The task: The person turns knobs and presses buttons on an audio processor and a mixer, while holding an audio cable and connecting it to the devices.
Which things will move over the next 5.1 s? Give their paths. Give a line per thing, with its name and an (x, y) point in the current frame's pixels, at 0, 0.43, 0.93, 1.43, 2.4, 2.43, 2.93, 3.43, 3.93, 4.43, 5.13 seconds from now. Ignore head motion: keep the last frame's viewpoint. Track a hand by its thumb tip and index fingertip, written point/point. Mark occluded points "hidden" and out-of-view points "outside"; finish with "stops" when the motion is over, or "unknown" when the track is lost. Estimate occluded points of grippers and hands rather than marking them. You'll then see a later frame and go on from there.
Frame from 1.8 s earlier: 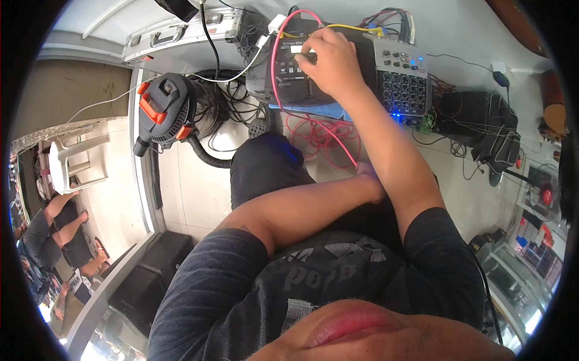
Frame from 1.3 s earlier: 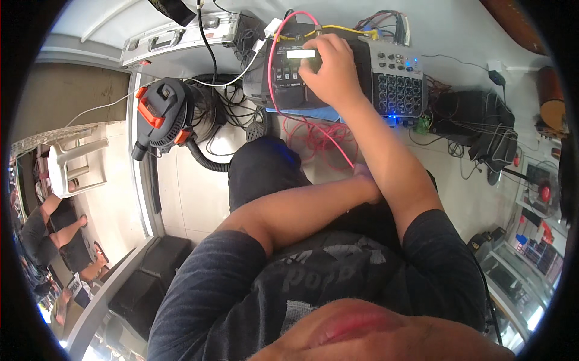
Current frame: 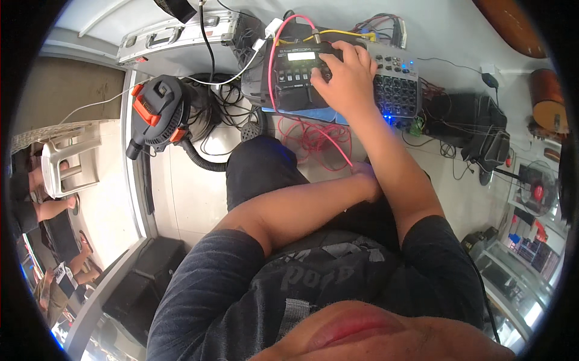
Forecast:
right hand: (317, 71)/(325, 55) (309, 87)/(324, 54) (309, 98)/(324, 54) (307, 99)/(323, 56) (320, 62)/(320, 59) (319, 62)/(320, 59) (319, 63)/(319, 58) (321, 67)/(321, 60) (326, 76)/(320, 71) (327, 78)/(316, 71) (325, 74)/(322, 64)

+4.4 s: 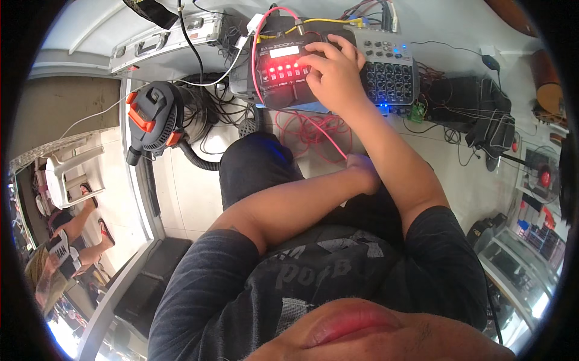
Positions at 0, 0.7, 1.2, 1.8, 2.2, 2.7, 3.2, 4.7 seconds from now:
right hand: (313, 69)/(301, 63) (310, 66)/(306, 56) (308, 65)/(306, 48) (305, 63)/(306, 49) stops

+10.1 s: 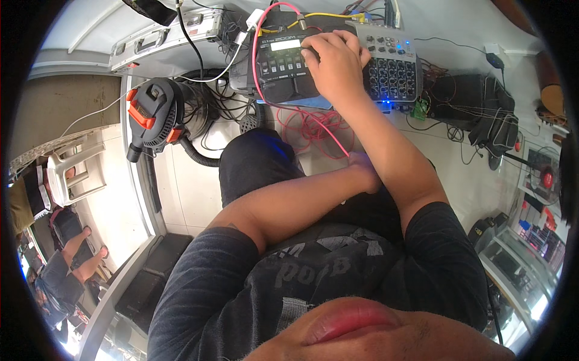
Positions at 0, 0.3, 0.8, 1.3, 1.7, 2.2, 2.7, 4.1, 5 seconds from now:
right hand: (305, 51)/(307, 45) (306, 51)/(307, 45) (305, 52)/(310, 46) (306, 51)/(312, 46) (307, 51)/(310, 46) (307, 52)/(309, 45) (309, 52)/(308, 44) (298, 55)/(294, 45) (296, 52)/(298, 46)

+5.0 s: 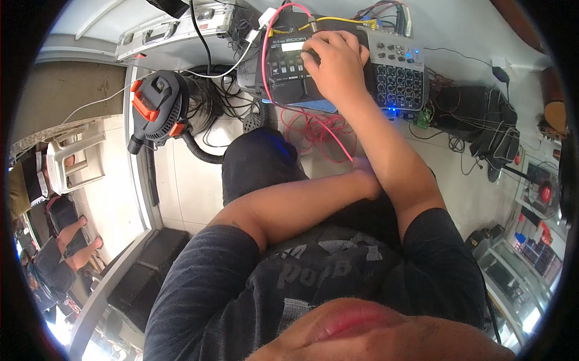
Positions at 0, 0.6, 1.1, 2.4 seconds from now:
right hand: (306, 53)/(308, 48) (305, 55)/(310, 43) (294, 54)/(294, 45) (297, 53)/(299, 34)

